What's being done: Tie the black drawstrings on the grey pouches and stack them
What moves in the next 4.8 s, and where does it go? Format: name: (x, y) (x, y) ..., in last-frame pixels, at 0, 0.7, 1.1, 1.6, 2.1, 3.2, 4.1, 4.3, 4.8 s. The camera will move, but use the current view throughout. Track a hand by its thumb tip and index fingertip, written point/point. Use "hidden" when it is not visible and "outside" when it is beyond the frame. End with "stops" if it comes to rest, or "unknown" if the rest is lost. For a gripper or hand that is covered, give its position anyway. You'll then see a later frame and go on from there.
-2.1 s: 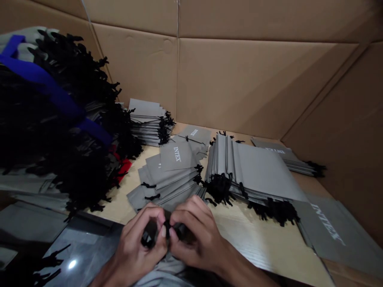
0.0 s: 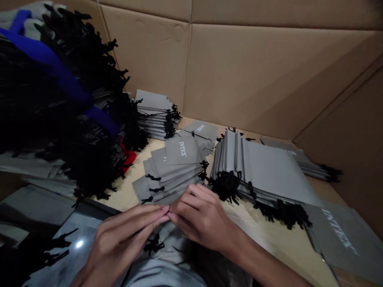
bunch of grey drawstring pouches: (176, 201) (176, 202) (178, 201) (179, 200) (179, 200) (176, 211) (187, 213) (184, 206) (180, 204)
left hand: (156, 223)/(168, 215) (155, 217)/(154, 211) (154, 216)/(154, 211) (160, 220)/(165, 218) (159, 217)/(161, 212) (156, 233)/(163, 200) (165, 226)/(172, 217) (159, 223)/(173, 217) (156, 222)/(169, 209)
right hand: (168, 214)/(172, 214) (168, 218)/(171, 217) (170, 217)/(172, 215) (172, 216)/(171, 220) (166, 223)/(167, 216) (169, 220)/(173, 213) (195, 241)/(182, 235) (187, 237)/(175, 232) (180, 227)/(167, 226)

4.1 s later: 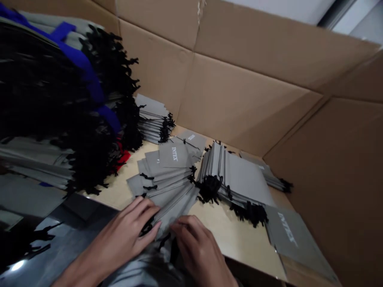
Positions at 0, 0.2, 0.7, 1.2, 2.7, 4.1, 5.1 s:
bunch of grey drawstring pouches: (177, 209) (175, 202) (172, 200) (172, 195) stops
left hand: (156, 220)/(163, 212) (151, 217)/(164, 212) (148, 215)/(162, 203) (145, 210)/(163, 197) (143, 226)/(158, 218) (147, 223)/(153, 219) (148, 227)/(158, 211)
right hand: (181, 233)/(170, 227) (175, 229)/(165, 225) (170, 219)/(159, 217) (174, 213)/(167, 211) (180, 211)/(168, 209) (156, 221)/(159, 220) (162, 217)/(163, 219)

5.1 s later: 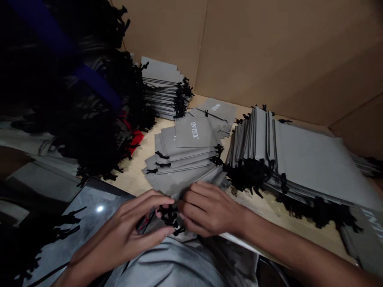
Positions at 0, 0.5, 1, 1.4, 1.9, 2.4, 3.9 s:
bunch of grey drawstring pouches: (191, 185) (197, 189) (202, 193) (204, 194) (204, 194) (203, 194) (200, 190)
left hand: (165, 221)/(175, 205) (165, 221)/(175, 217) (185, 237)/(187, 232) (183, 231)/(179, 226) (179, 227)/(178, 231) (179, 228)/(179, 235) (174, 234)/(186, 229)
right hand: (180, 213)/(182, 212) (192, 220)/(184, 214) (197, 227)/(192, 220) (199, 237)/(197, 232) (196, 237)/(193, 234) (195, 235)/(194, 233) (196, 232)/(188, 229)

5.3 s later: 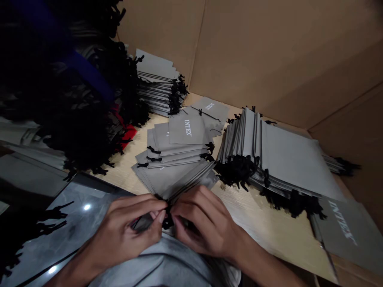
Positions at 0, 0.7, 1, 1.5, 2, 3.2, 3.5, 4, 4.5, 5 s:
bunch of grey drawstring pouches: (189, 183) (193, 183) (193, 182) (194, 183) (196, 180) (194, 183) (194, 182) (191, 180) (183, 182) (180, 183)
left hand: (159, 210)/(168, 213) (164, 213)/(171, 214) (166, 214)/(176, 216) (163, 220)/(172, 221) (163, 214)/(170, 211) (160, 216)/(175, 212) (165, 214)/(171, 213) (156, 215)/(161, 212) (158, 209)/(159, 199) (152, 206)/(157, 192)
right hand: (177, 213)/(172, 214) (184, 225)/(182, 234) (188, 228)/(182, 236) (184, 236)/(182, 240) (188, 225)/(184, 234) (183, 233)/(187, 245) (186, 224)/(182, 229) (176, 207)/(174, 202) (167, 201)/(167, 195) (165, 201)/(165, 190)

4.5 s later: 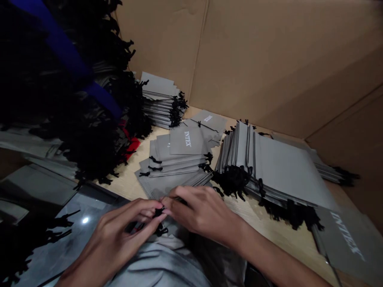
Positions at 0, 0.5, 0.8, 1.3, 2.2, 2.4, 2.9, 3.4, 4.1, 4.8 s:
left hand: (159, 217)/(160, 207) (153, 214)/(158, 200) (149, 207)/(155, 197) (148, 203)/(151, 200) (152, 214)/(162, 205) (157, 211)/(161, 205) (156, 213)/(156, 214) (154, 213)/(155, 212) (153, 210)/(152, 203) (157, 214)/(161, 197)
right hand: (167, 209)/(167, 203) (165, 209)/(165, 199) (165, 210)/(166, 198) (164, 208)/(167, 201) (168, 206)/(166, 203) (169, 208)/(166, 204) (167, 216)/(165, 213) (170, 211)/(167, 211) (167, 208)/(169, 204) (171, 207)/(170, 208)

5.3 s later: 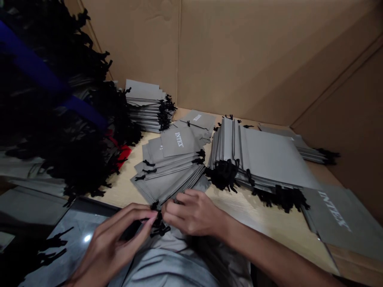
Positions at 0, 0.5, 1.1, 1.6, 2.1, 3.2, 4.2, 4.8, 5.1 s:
left hand: (150, 219)/(154, 219) (148, 223)/(146, 201) (145, 220)/(140, 234) (149, 219)/(139, 242) (138, 212)/(134, 204) (150, 199)/(162, 187) (161, 224)/(159, 210) (160, 208)/(162, 201) (159, 208)/(165, 201)
right hand: (164, 214)/(166, 215) (167, 214)/(169, 215) (166, 215)/(169, 217) (167, 213)/(169, 215) (165, 201)/(165, 192) (166, 214)/(166, 204) (173, 195)/(168, 197) (168, 220)/(165, 211) (166, 214)/(163, 209)

